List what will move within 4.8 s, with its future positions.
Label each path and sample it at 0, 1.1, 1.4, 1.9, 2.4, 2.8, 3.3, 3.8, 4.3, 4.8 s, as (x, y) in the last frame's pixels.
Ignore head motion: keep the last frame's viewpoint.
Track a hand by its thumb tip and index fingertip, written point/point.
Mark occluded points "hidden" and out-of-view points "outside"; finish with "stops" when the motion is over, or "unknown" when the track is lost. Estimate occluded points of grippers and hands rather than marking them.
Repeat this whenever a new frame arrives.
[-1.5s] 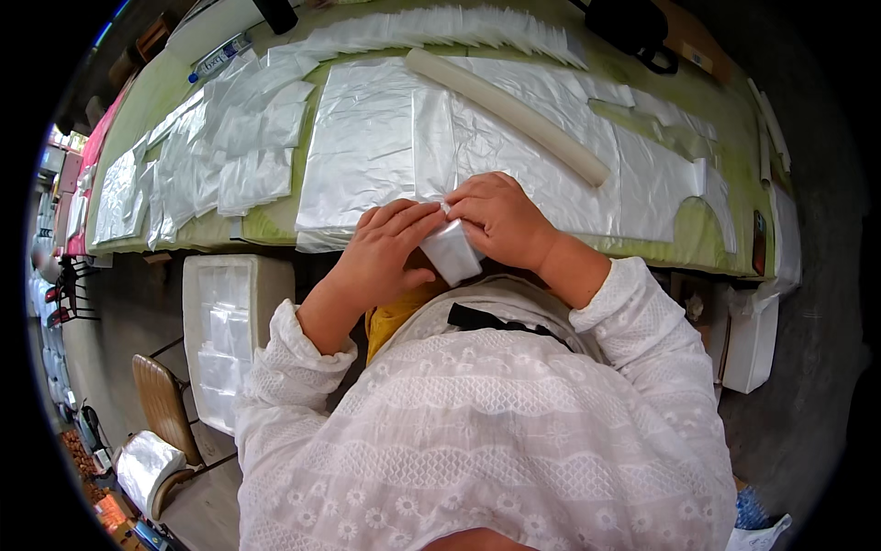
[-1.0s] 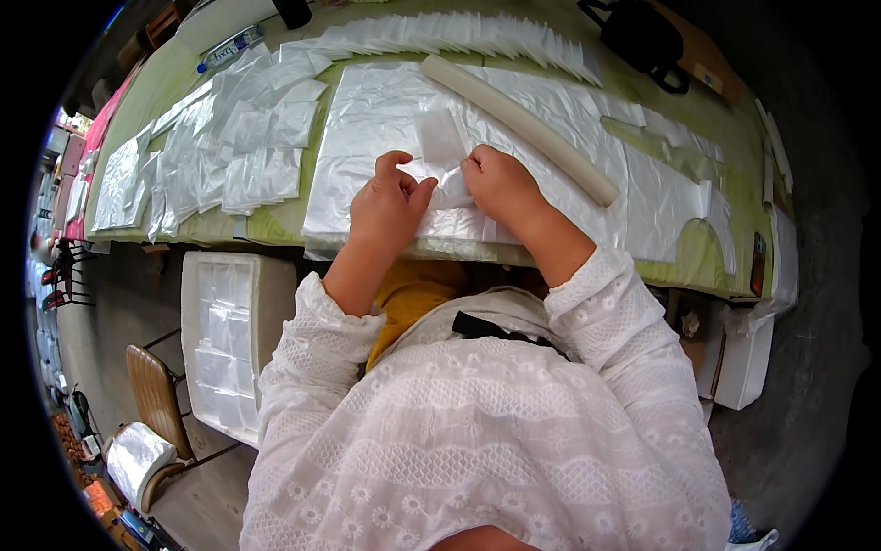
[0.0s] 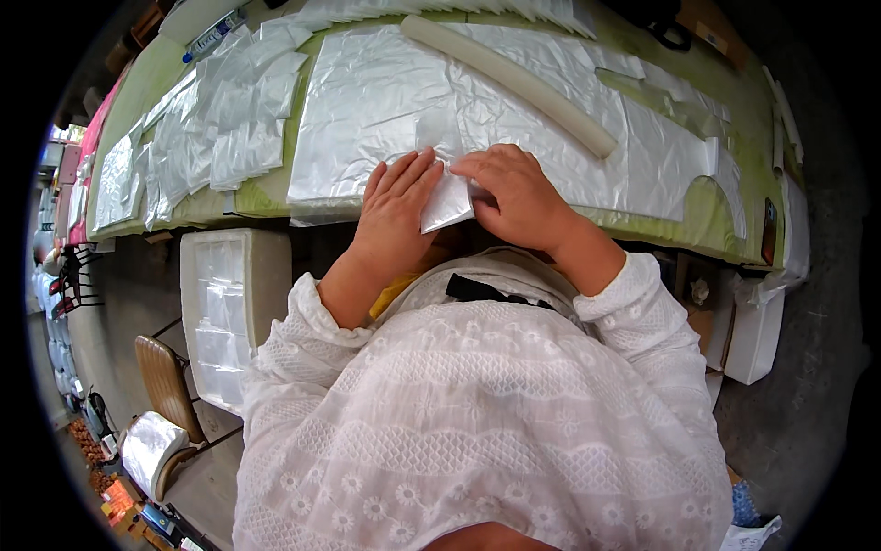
cream-colored rolling tube: (515, 79) (515, 79) (515, 79) (515, 79) (515, 79) (509, 88) (570, 140) (566, 146) (563, 140) (563, 140)
translucent white plastic apron: (445, 182) (438, 135) (441, 141) (432, 243) (265, 148) (251, 159) (259, 145) stops
left hand: (431, 218)/(440, 165) (450, 194)/(440, 148) (446, 184)/(436, 147) (426, 242)/(410, 209) (272, 147)/(280, 125) (270, 152)/(281, 137) (480, 167)/(499, 146) (576, 192)/(596, 164) (645, 198)/(644, 182) (645, 195)/(644, 185)
right hand: (482, 197)/(462, 173) (456, 140)/(458, 100) (454, 146)/(443, 110) (454, 243)/(442, 206) (476, 235)/(468, 219) (570, 163)/(569, 135) (584, 225)/(598, 191) (642, 240)/(654, 223) (661, 228)/(668, 216) (694, 164)/(711, 142)

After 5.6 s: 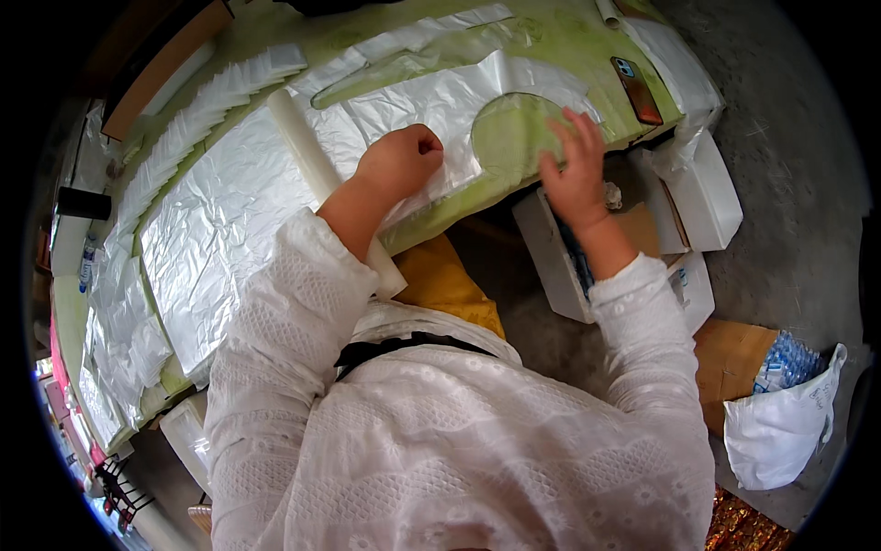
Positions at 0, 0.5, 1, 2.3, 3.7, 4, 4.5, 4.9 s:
cream-colored rolling tube: (326, 189) (326, 189) (326, 189) (315, 188) (235, 247) (204, 276) (161, 296) (237, 253)
translucent white plastic apron: (310, 200) (303, 199) (312, 186) (331, 168) (259, 200) (218, 246) (166, 270) (243, 215)
left hand: (436, 156)/(431, 151) (424, 135)/(422, 137) (414, 103)/(400, 102) (311, 209)/(297, 168) (240, 264)/(247, 245) (192, 296)/(187, 291) (171, 300)/(143, 281) (218, 221)/(189, 218)
right hand: (548, 154)/(550, 122) (453, 186)/(449, 179) (433, 126)/(413, 100) (337, 272)/(320, 255) (276, 343)/(265, 341) (289, 369)/(276, 372) (323, 340)/(310, 341) (283, 330)/(278, 294)

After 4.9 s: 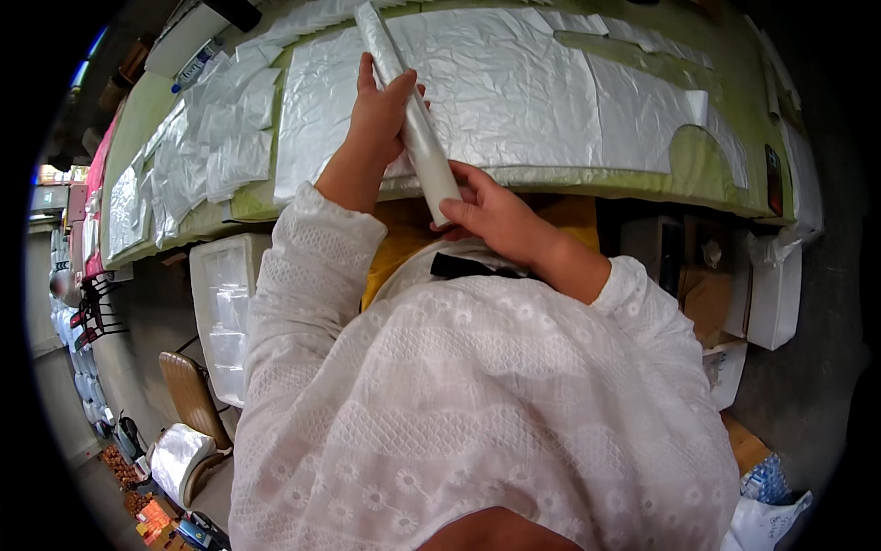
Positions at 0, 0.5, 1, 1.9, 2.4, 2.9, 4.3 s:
cream-colored rolling tube: (410, 113) (505, 155) (540, 109) (544, 92) stops
translucent white plastic apron: (402, 94) (399, 44) (433, 112) (450, 147) (452, 148) (450, 111) (472, 176)
left hand: (414, 73)/(366, 59) (421, 37)/(399, 25) (447, 91)/(455, 87) (440, 253)/(454, 230) (429, 194)/(445, 152) (437, 142)/(413, 92) (462, 190)/(474, 149)
right hand: (444, 202)/(441, 170) (587, 283)/(573, 256) (606, 223)/(614, 197) (481, 194)/(457, 153) (474, 176)/(464, 164) (472, 121)/(478, 113) (483, 201)/(469, 178)

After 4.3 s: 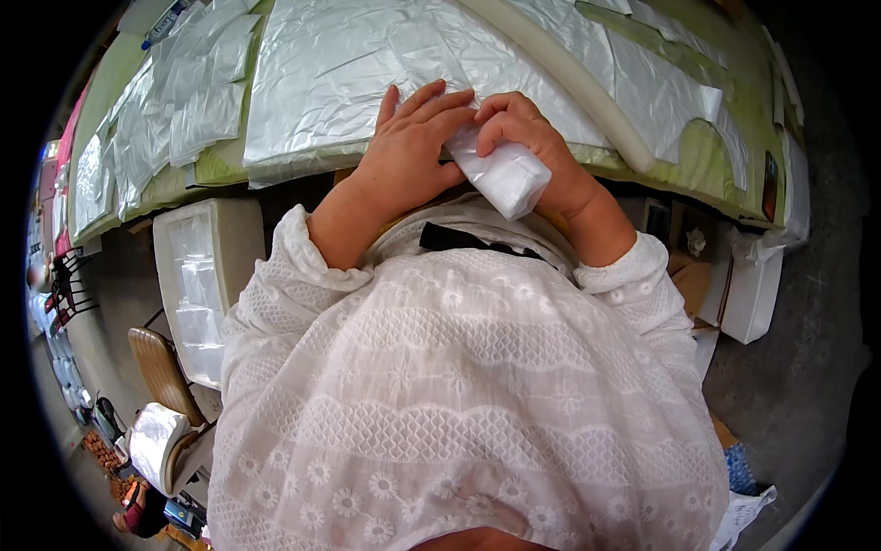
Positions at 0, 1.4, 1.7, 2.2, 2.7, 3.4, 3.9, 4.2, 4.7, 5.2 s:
cream-colored rolling tube: (567, 66) (567, 66) (567, 66) (567, 66) (567, 66) (567, 66) (567, 66) (567, 66) (538, 59) (549, 79)
translucent white plastic apron: (471, 142) (440, 86) (442, 111) (437, 128) (428, 97) (421, 114) (238, 92) (228, 68) (216, 70) hidden
left hand: (456, 156)/(474, 112) (470, 146)/(438, 76) (449, 170)/(454, 109) (400, 155)/(419, 129) (397, 124)/(395, 106) (417, 198)/(398, 150) (235, 98)/(228, 61) (231, 66)/(235, 39) (235, 74)/(241, 51) (544, 114)/(567, 83)
right hand: (481, 171)/(470, 145) (474, 111)/(486, 83) (478, 149)/(479, 126) (478, 148)/(459, 130) (447, 110)/(467, 111) (449, 124)/(435, 88) (480, 197)/(469, 171) (474, 199)/(462, 181) (593, 151)/(601, 109) (561, 169)/(577, 125)

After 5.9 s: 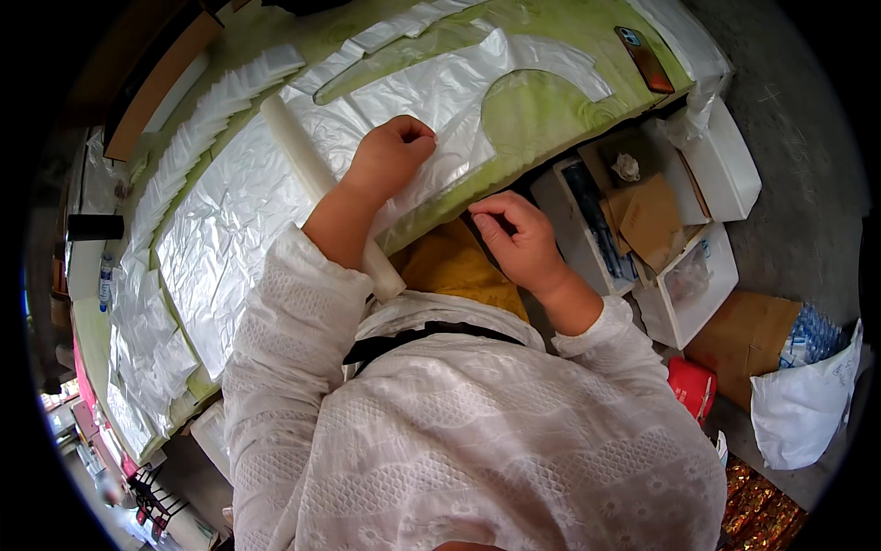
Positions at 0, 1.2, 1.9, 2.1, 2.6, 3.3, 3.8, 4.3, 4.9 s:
cream-colored rolling tube: (325, 194) (325, 194) (325, 194) (325, 194) (327, 194) (276, 231) (255, 243) (254, 245) (236, 265)
translucent white plastic apron: (317, 201) (309, 186) (322, 194) (332, 184) (347, 168) (312, 182) (319, 181) (312, 195) (281, 202)
left hand: (430, 142)/(427, 142) (418, 81)/(414, 95) (209, 247)/(194, 239) (301, 211)/(286, 177) (327, 222)/(301, 179) (315, 232)/(302, 210) (290, 281)/(278, 247) (291, 281)/(276, 250) (244, 284)/(238, 253)
right hand: (478, 220)/(476, 211) (447, 118)/(415, 82) (502, 61)/(533, 36) (501, 62)/(521, 37) (403, 212)/(383, 183) (349, 249)/(329, 227) (314, 104)/(337, 80) (399, 71)/(408, 27) (281, 303)/(255, 292)

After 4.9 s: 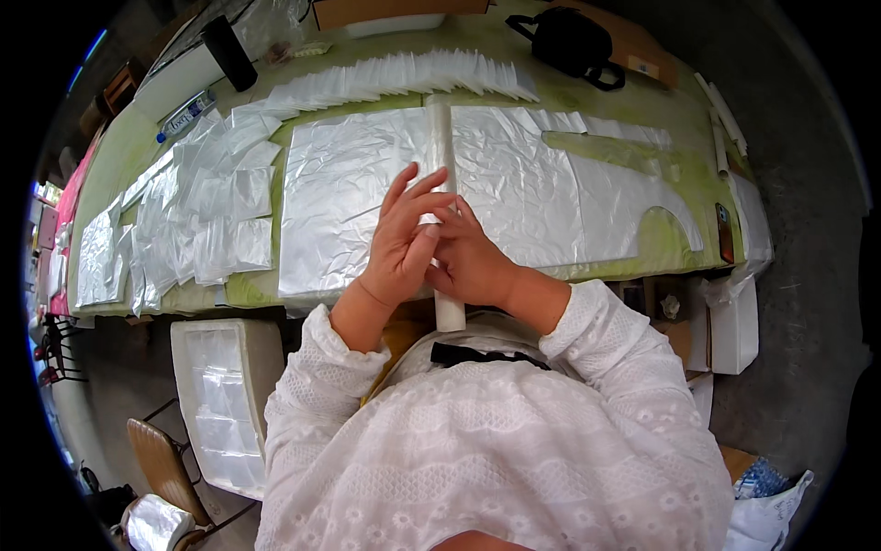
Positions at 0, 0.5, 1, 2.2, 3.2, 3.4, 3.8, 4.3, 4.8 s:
cream-colored rolling tube: (445, 208) (400, 211) (375, 212) (439, 214) (493, 203) (504, 185) (526, 182) stops
translucent white plastic apron: (445, 186) (401, 186) (375, 195) (436, 196) (416, 207) (431, 220) (439, 238) (455, 245) (437, 208)
left hand: (431, 229)/(449, 200) (392, 231)/(418, 217) (405, 274)/(403, 244) (452, 178)/(394, 142) (429, 192)/(426, 183) (439, 271)/(440, 264) (456, 317)/(460, 310) (434, 306)/(457, 258) (430, 249)/(408, 207)
right hand: (428, 268)/(411, 244) (389, 295)/(383, 294) (432, 319)/(426, 314) (467, 301)/(455, 263) (554, 260)/(559, 232) (560, 237)/(566, 212) (490, 289)/(465, 255) (479, 279)/(471, 272) (464, 221)/(466, 220)

